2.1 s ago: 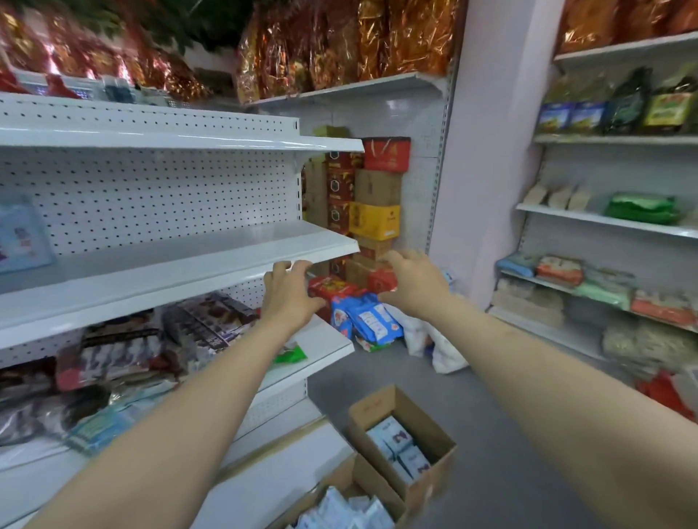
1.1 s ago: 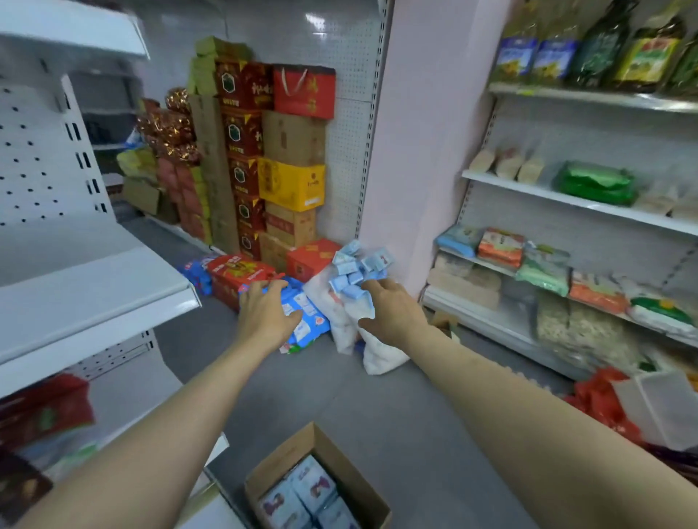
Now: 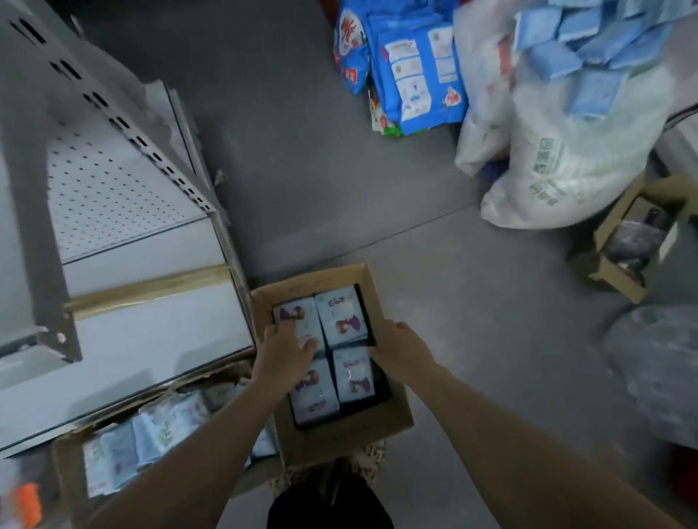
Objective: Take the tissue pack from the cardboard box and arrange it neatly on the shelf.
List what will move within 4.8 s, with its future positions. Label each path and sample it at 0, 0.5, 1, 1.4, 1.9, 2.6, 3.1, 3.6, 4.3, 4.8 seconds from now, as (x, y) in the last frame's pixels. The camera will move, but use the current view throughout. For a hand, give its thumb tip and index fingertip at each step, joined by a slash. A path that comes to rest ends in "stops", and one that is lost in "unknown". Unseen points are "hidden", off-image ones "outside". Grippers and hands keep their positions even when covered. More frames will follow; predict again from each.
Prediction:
light blue tissue pack with cartoon girl: (298, 321) (298, 321) (298, 323) (298, 321) (298, 323) (293, 351) (201, 421) hidden hidden hidden
light blue tissue pack with cartoon girl: (341, 315) (341, 315) (338, 313) (342, 312) (343, 312) (366, 340) (417, 383) hidden hidden hidden
left hand: (317, 337)/(298, 332) (305, 342)/(307, 358) (303, 334)/(308, 344) (302, 328)/(304, 337) (302, 326)/(303, 336) (300, 344)/(306, 355) (216, 433)/(234, 422) unknown
right hand: (369, 343)/(376, 332) (344, 339)/(349, 341) (334, 322)/(355, 327) (343, 323)/(353, 323) (336, 318)/(342, 325) (356, 348)/(362, 353) (401, 449)/(393, 398) unknown

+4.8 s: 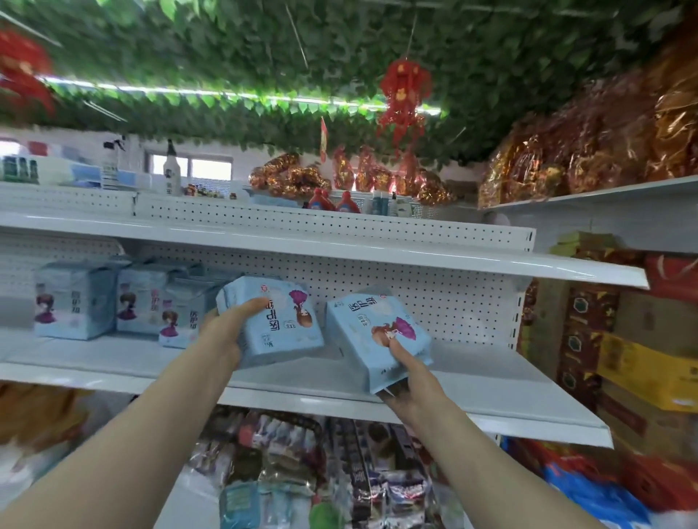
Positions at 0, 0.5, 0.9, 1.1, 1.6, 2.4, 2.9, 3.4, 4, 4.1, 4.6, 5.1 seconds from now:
light blue tissue pack with cartoon girl: (273, 319) (262, 317) (230, 311) (218, 308) (202, 310) (190, 298) (196, 302) (200, 293) (210, 293) (201, 296) (140, 292) (102, 301)
light blue tissue pack with cartoon girl: (377, 339) (359, 333) (332, 348) (329, 352) (333, 361) (354, 360) stops
left hand: (272, 300)/(250, 305) (263, 296)/(249, 304) (231, 285)/(221, 294) (217, 283)/(213, 290) (199, 287)/(204, 285) (162, 294)/(181, 264) (152, 292)/(185, 269) (175, 282)/(167, 272) (178, 276)/(180, 284) (173, 273)/(174, 281) (120, 267)/(119, 262) (81, 282)/(103, 257)
right hand: (384, 344)/(387, 347) (365, 333)/(369, 337) (327, 337)/(334, 345) (314, 340)/(325, 348) (321, 330)/(343, 343) (232, 284)/(228, 304) (238, 291)/(243, 298) (223, 287)/(260, 280) (225, 286)/(248, 287) (219, 289)/(228, 291) (144, 303)/(178, 312) (103, 330)/(137, 326)

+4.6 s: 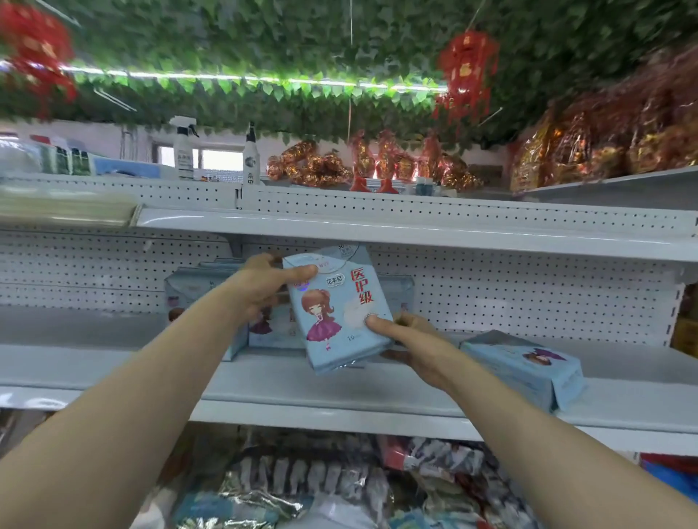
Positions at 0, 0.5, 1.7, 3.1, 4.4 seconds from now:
light blue tissue pack with cartoon girl: (337, 307) (271, 317) (268, 321) (270, 316) (270, 316)
light blue tissue pack with cartoon girl: (526, 371) (526, 371) (526, 371) (526, 371) (475, 338)
left hand: (317, 277)/(297, 270) (258, 296)/(256, 263) (262, 309)/(257, 279) (354, 296)/(343, 249) (483, 285)/(457, 299)
right hand: (362, 322)/(375, 328) (283, 353)/(309, 345) (280, 346)/(301, 348) (377, 313)/(401, 313) (518, 350)/(515, 328)

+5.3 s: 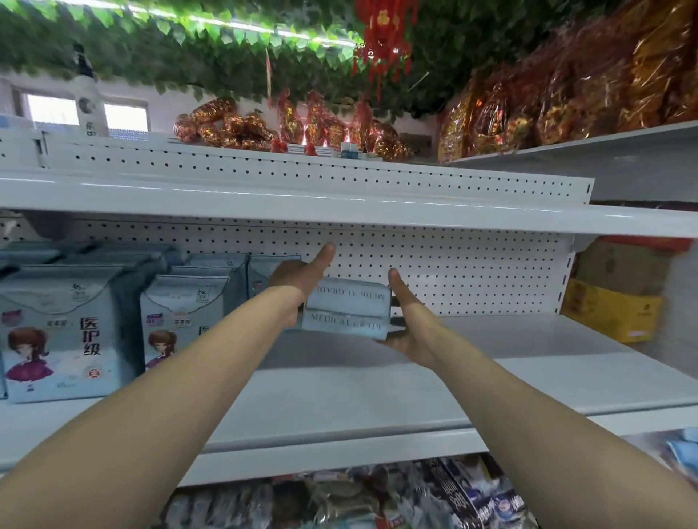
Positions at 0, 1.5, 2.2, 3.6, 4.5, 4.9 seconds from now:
light blue tissue pack with cartoon girl: (347, 309) (344, 290) (302, 303) outside outside outside
left hand: (338, 231)/(326, 276) (316, 283)/(308, 276) (296, 249)/(281, 241) outside outside outside
right hand: (389, 270)/(372, 297) (377, 291)/(381, 294) (332, 326)/(325, 324) outside outside outside

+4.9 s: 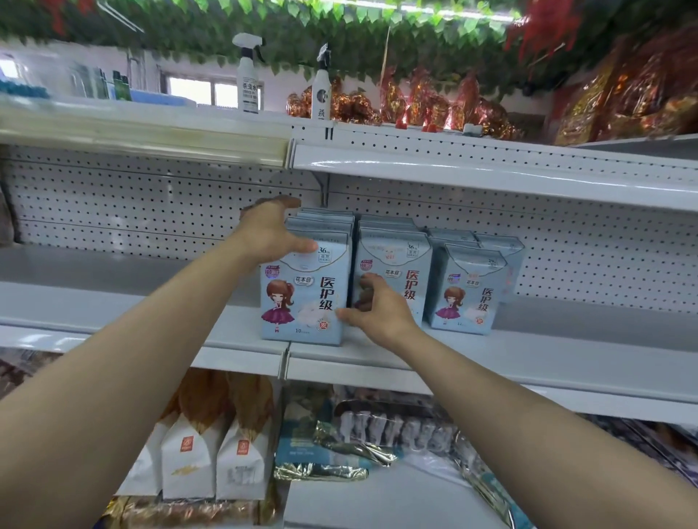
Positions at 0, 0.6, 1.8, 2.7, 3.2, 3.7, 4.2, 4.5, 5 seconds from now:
light blue tissue pack with cartoon girl: (304, 288) (287, 276) stops
left hand: (320, 245)/(301, 201) (632, 306)/(621, 246) outside outside outside outside outside outside outside
right hand: (335, 311)/(358, 282) outside outside outside outside outside outside outside outside

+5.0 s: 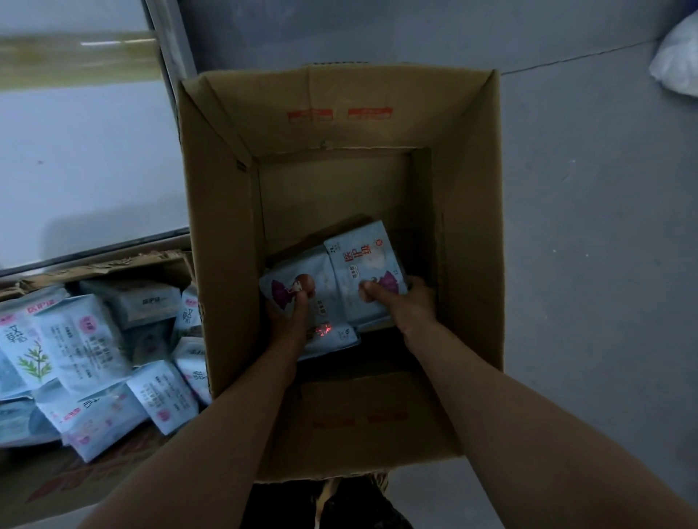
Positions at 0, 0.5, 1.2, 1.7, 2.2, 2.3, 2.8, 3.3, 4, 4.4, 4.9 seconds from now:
light blue tissue pack with cartoon girl: (309, 304) (314, 301) (324, 299) (346, 398) hidden hidden hidden hidden hidden hidden hidden
smaller light blue tissue pack with cartoon girl: (366, 272) (378, 236) (387, 224) (415, 254) hidden hidden hidden hidden hidden hidden hidden
left hand: (299, 287)/(271, 296) (317, 291)/(311, 304) (327, 304)/(327, 302) (335, 371)/(340, 396) unknown
right hand: (361, 286)/(387, 275) (375, 251)/(384, 255) (380, 238)/(390, 247) (431, 263)/(445, 273) unknown

